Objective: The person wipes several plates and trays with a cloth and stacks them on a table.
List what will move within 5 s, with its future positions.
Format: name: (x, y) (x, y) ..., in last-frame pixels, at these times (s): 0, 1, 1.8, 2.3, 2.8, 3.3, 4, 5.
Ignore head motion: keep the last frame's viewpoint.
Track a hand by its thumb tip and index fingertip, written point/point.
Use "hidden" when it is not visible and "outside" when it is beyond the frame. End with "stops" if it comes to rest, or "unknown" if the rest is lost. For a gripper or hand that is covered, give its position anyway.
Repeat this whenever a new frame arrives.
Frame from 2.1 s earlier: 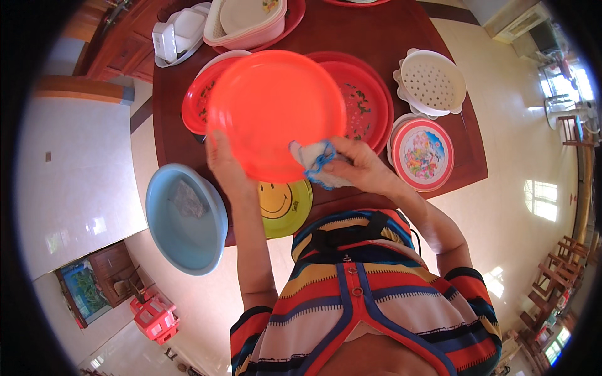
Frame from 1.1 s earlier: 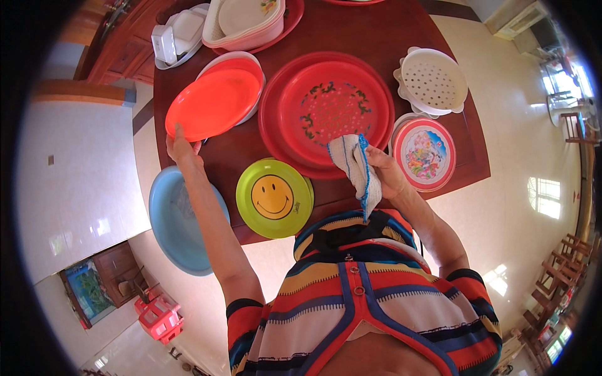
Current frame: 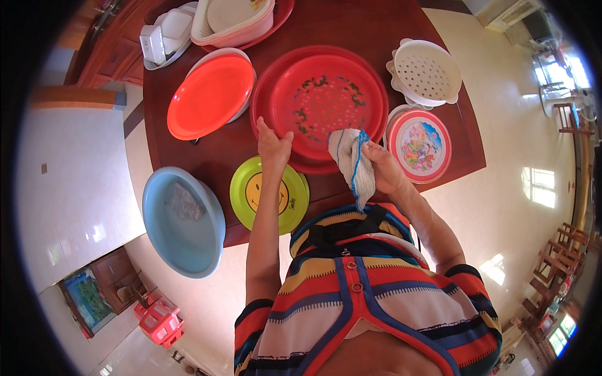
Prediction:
white cloth with blue trim: (353, 163) (289, 142) (297, 150) (340, 70) (298, 141) (364, 75) (350, 138) (308, 125)
red tray with leafy wreath pattern: (326, 107) (338, 110) (324, 111) (323, 116) (336, 104) (326, 118) (306, 107) (345, 124)
left hand: (290, 133)/(258, 118) (267, 123)/(278, 115) (253, 121)/(264, 107) (254, 123)/(259, 103) (262, 112)/(272, 97) (266, 129)/(274, 113) (241, 130)/(244, 110) (290, 123)/(291, 106)
right hand: (366, 141)/(350, 145) (311, 151)/(297, 138) (318, 162)/(305, 150) (355, 92)/(343, 72) (324, 150)/(308, 142) (363, 100)/(360, 80) (358, 140)/(352, 125) (325, 139)/(311, 121)

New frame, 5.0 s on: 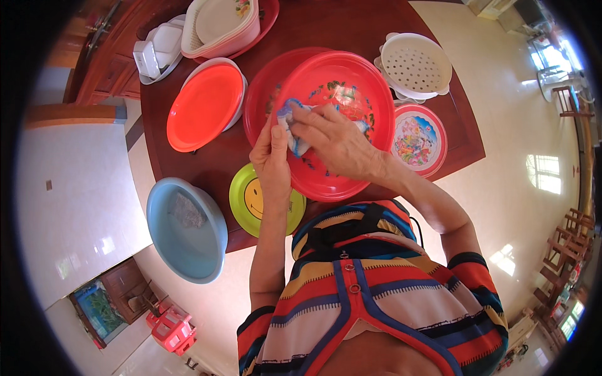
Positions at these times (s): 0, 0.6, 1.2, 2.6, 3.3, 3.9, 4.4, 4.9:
white cloth with blue trim: (295, 128) (330, 83) (359, 102) (300, 170) (312, 70) (309, 140) (343, 141) (346, 136)
red tray with leafy wreath pattern: (334, 124) (333, 137) (311, 110) (308, 103) (308, 116) (259, 107) (182, 120) (185, 120)
left hand: (278, 128)/(279, 110) (295, 134)/(283, 109) (285, 151)/(257, 119) (259, 128)/(250, 111) (243, 138)/(259, 118) (202, 135)/(213, 117) (139, 155)/(147, 135) (147, 143)/(154, 138)
right hand: (314, 141)/(297, 124) (340, 79)/(333, 48) (363, 84)/(364, 79) (310, 164)/(303, 154) (322, 81)/(311, 60) (319, 152)/(300, 147) (345, 139)/(340, 123) (342, 134)/(340, 119)

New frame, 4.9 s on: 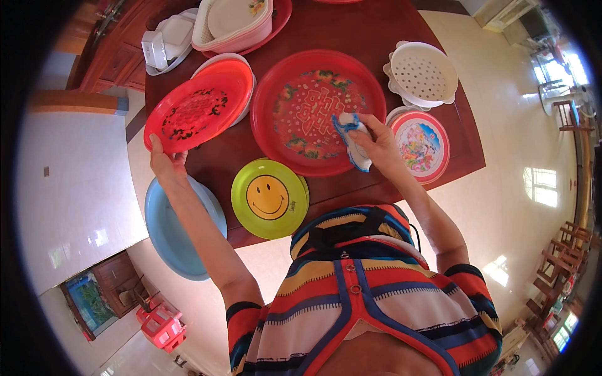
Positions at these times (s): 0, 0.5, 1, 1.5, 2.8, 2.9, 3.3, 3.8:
white cloth with blue trim: (353, 139) (313, 138) (297, 141) (274, 99) (286, 131) (292, 145) (354, 121) (309, 80)
red tray with leafy wreath pattern: (194, 113) (200, 110) (201, 103) stops
left hand: (151, 134)/(159, 130) (166, 159)/(173, 157) (259, 141)/(252, 135) (263, 139)/(256, 140) stops
right hand: (350, 136)/(348, 122) (332, 155)/(315, 140) (310, 157)/(293, 154) (287, 110)/(270, 102) (294, 146)/(280, 142) (307, 157)/(295, 158) (362, 120)/(349, 116) (314, 88)/(304, 82)

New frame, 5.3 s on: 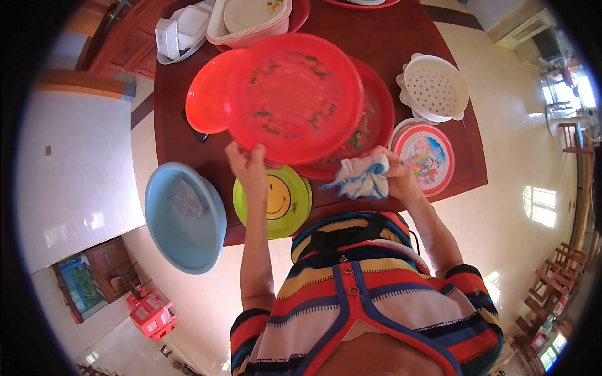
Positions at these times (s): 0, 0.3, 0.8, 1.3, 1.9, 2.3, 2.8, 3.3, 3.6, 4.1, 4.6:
orange plastic plate: (213, 94) (213, 94) (213, 94) (224, 91) (307, 113) (316, 120) stops
white cloth with blue trim: (362, 177) (370, 172) (356, 176) (353, 181) (347, 185) (349, 186) (340, 195) (370, 191) (350, 194) stops
red tray with leafy wreath pattern: (293, 97) (324, 118) (373, 120) stops
left hand: (258, 144)/(244, 138) (292, 150)/(282, 146) (242, 127)/(243, 133) (219, 122)/(218, 122) (282, 147)/(270, 143) (293, 151)/(284, 152) (249, 200)/(236, 194) (250, 209)/(245, 207) (249, 208)/(247, 207) (246, 212)/(238, 205) (245, 208)/(235, 201)
right hand: (383, 172)/(369, 155) (390, 170)/(378, 152) (374, 174)/(364, 160) (368, 180)/(357, 167) (365, 187)/(352, 172) (368, 186)/(355, 174) (358, 197)/(346, 193) (327, 208)/(322, 188) (312, 204)/(311, 185) (313, 208)/(306, 190) (314, 201)/(307, 188)

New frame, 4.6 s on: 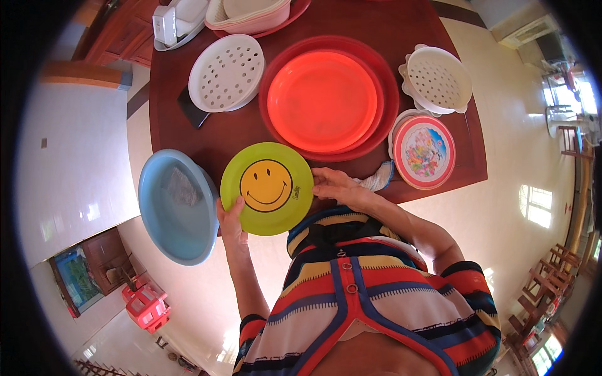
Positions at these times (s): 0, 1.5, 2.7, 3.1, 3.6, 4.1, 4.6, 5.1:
green smiley-face plate: (266, 187) (355, 131) (348, 90) (340, 85) (339, 89) (334, 90) (327, 90) (328, 92)
white perforated round tray: (227, 72) (223, 74) (297, 90) (283, 85) (281, 87) (276, 88) stops
left hand: (241, 196)/(231, 189) (230, 107)/(224, 97) (293, 113)/(297, 113) (293, 107)/(291, 114) (295, 114)/(295, 112) (281, 113)/(289, 115) (283, 116)/(291, 120) (283, 117)/(288, 120)
right hand: (312, 190)/(305, 176) (383, 147)/(377, 137) (378, 98)/(373, 89) (370, 92)/(364, 85) (368, 95)/(362, 90) (362, 97)/(357, 92) (350, 95)/(383, 79) (353, 109)/(382, 78)

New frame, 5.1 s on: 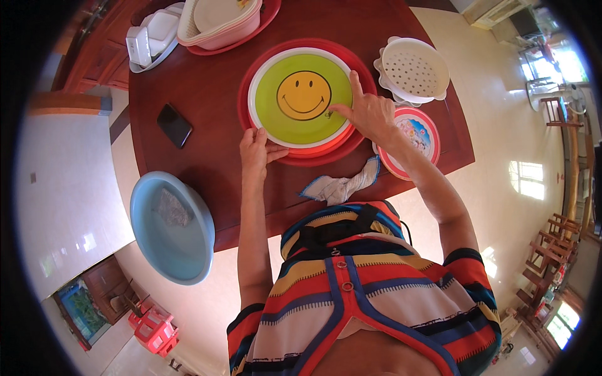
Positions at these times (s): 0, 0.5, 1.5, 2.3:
cream perforated colander: (414, 70) (415, 70) (302, 93) (327, 56)
right hand: (331, 110)/(356, 75) (413, 95)/(407, 85) (334, 119)/(318, 113) (338, 101)/(332, 93)

